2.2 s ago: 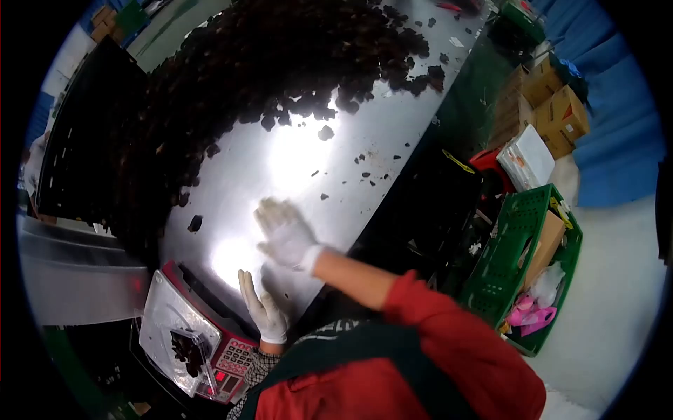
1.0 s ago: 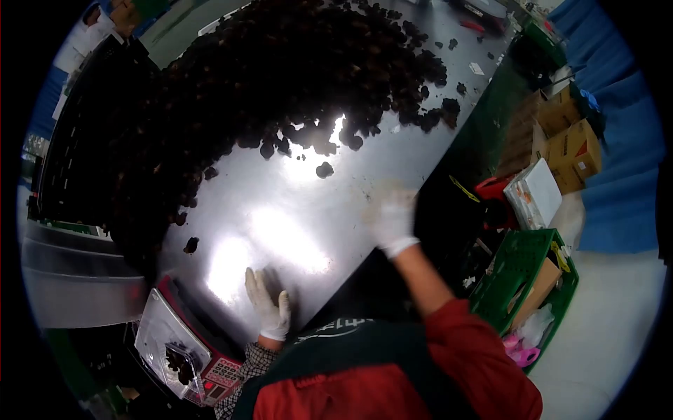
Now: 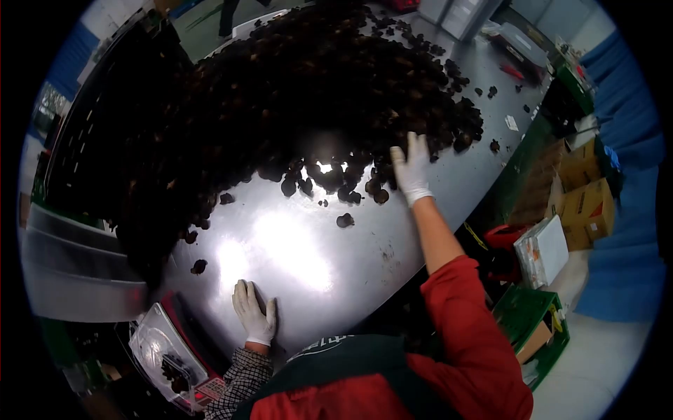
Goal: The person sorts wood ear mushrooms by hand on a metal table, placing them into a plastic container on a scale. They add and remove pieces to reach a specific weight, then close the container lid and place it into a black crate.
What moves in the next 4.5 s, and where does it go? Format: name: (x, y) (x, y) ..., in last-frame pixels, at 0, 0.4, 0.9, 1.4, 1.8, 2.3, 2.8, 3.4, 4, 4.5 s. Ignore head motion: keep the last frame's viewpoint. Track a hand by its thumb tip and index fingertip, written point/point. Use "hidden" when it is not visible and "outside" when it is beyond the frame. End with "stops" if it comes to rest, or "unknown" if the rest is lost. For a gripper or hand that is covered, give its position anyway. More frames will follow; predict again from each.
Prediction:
left hand: (271, 301)/(249, 284) (270, 301)/(248, 283) (270, 301)/(246, 285) (267, 302)/(239, 287) (261, 301)/(232, 287) (234, 313)/(212, 303) (234, 317)/(211, 310) (228, 314)/(207, 304) (228, 328)/(208, 318) (235, 339)/(218, 328)
right hand: (393, 148)/(413, 131) (356, 152)/(372, 137) (372, 159)/(384, 141) (263, 259)/(259, 243) (245, 266)/(247, 237) (318, 197)/(319, 179) (244, 213)/(245, 185) (292, 270)/(285, 263) (271, 262)/(276, 257) (281, 260)/(279, 257)

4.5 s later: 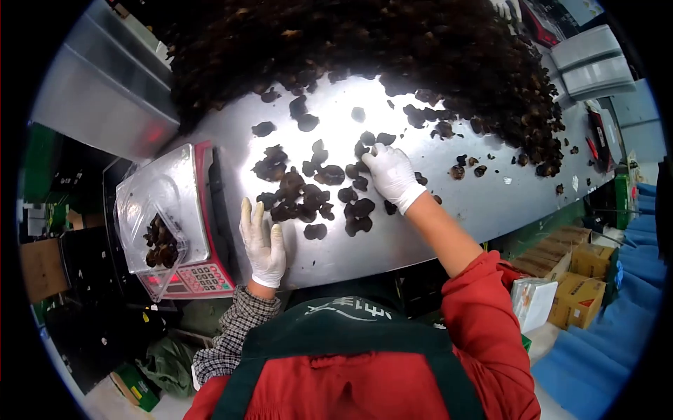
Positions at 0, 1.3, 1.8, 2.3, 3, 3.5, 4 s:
dark wood ear mushroom piece: hidden hidden hidden hidden (374, 224) (354, 204) hidden
left hand: (274, 226)/(260, 204) (273, 179)/(265, 177) (263, 169)/(266, 149) (281, 178)/(280, 179) (378, 235)/(374, 221) (372, 211)/(368, 198) (370, 186)/(379, 176)
right hand: (371, 166)/(370, 162) (318, 285)/(319, 278) (434, 284)/(435, 284) (372, 255)/(370, 245) (384, 239)/(390, 234) (476, 269)/(477, 272) (447, 210)/(451, 194)

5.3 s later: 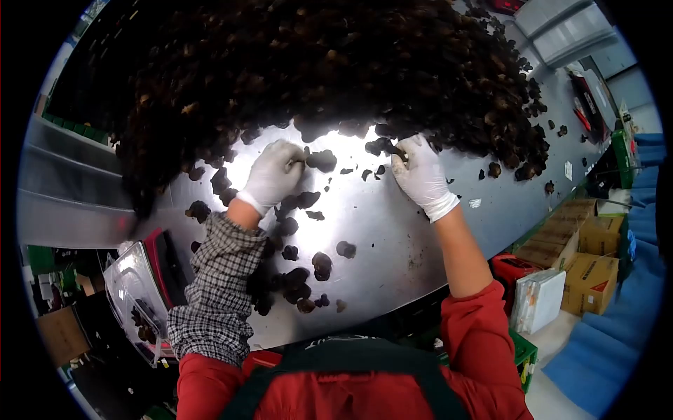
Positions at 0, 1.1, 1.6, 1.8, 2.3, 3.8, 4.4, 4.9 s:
left hand: (298, 166)/(301, 156) (265, 224)/(268, 215) (270, 232)/(269, 215) (262, 243)/(261, 227) (378, 155)/(384, 144) (287, 211)/(270, 148) stops
right hand: (394, 157)/(398, 148) (280, 250)/(274, 234) (314, 179)/(309, 171) (397, 191)/(399, 188) (466, 205)/(469, 200) (345, 163)/(375, 133) (386, 200)/(422, 181) (419, 184)/(450, 173)

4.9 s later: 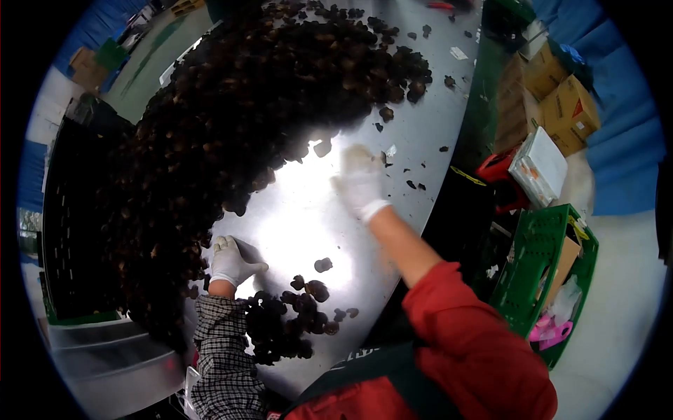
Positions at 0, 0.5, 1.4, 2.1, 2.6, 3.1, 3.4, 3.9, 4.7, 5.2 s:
handful of dark wood ear mushrooms: (285, 322) (285, 322) (285, 322) (285, 322) (285, 322) (285, 322) (285, 322) (283, 319) (221, 306) outside
left hand: (264, 270)/(223, 237) (264, 271)/(224, 238) (264, 271)/(223, 236) (263, 271)/(224, 236) (215, 321)/(186, 309) (273, 379)/(253, 378) (265, 369)/(242, 374) (302, 357)/(247, 348) (226, 336)/(212, 316) outside
right hand: (335, 177)/(350, 149) (344, 191)/(357, 159) (392, 170)/(400, 140) (450, 167)/(465, 147) (373, 258)/(362, 226) (394, 290)/(387, 261) (373, 313)/(351, 276) (318, 334)/(273, 304) (223, 330)/(201, 319) outside

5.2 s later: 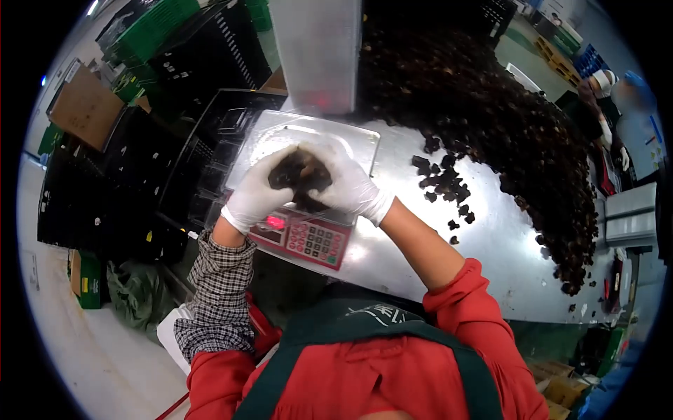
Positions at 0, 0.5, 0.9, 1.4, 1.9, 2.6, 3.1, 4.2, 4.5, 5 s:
small dark mushroom clump: hidden hidden hidden hidden hidden (316, 160) (498, 276) hidden hidden hidden
left hand: (292, 190)/(300, 148) (274, 201)/(262, 148) (196, 180)/(187, 160) (213, 182)/(206, 162) (173, 191)/(169, 178) (185, 198)/(182, 184) (197, 186)/(195, 172) (212, 182)/(209, 166) (249, 181)/(251, 167) (295, 189)/(290, 183)
right hand: (308, 191)/(301, 148) (316, 161)/(307, 149) (358, 155)/(350, 141) (302, 182)/(291, 167) (417, 181)/(420, 155) (307, 164)/(309, 155) (495, 276)/(496, 276) (320, 158)/(320, 154) (330, 179)/(330, 176) (319, 195)/(322, 193)

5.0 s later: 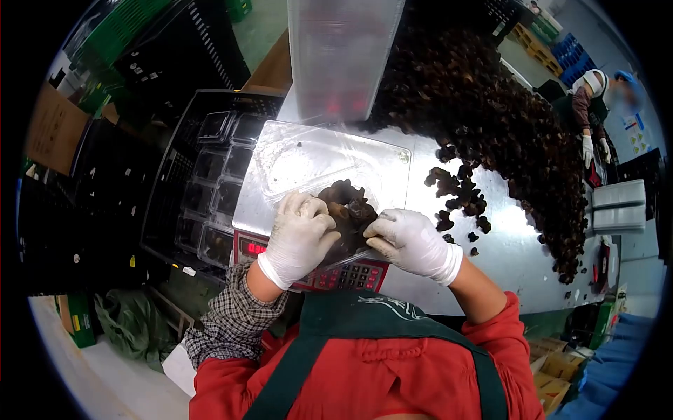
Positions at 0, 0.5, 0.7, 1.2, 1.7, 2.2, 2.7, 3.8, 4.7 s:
clear plastic clamshell container: (331, 199) (322, 203) (325, 201) (332, 229) (305, 241) (178, 212) (198, 153) (208, 156) hidden
handful of dark wood ear mushrooms: (346, 215) (331, 222) (331, 222) (332, 223) (321, 223) (178, 212) (198, 153) (208, 155) hidden
left hand: (334, 232)/(329, 227) (277, 224)/(278, 219) (353, 295)/(351, 286) (299, 276)/(289, 254) (278, 269)/(272, 266) (185, 224)/(192, 222) (198, 156)/(204, 161) (202, 154)/(196, 163) outside
right hand: (371, 243)/(372, 237) (386, 162)/(384, 158) (361, 112)/(349, 130) (392, 245)/(395, 211) (386, 250)/(390, 241) (354, 239)/(353, 213) (513, 256)/(508, 261) (496, 261)/(493, 272) (475, 280)/(476, 283)

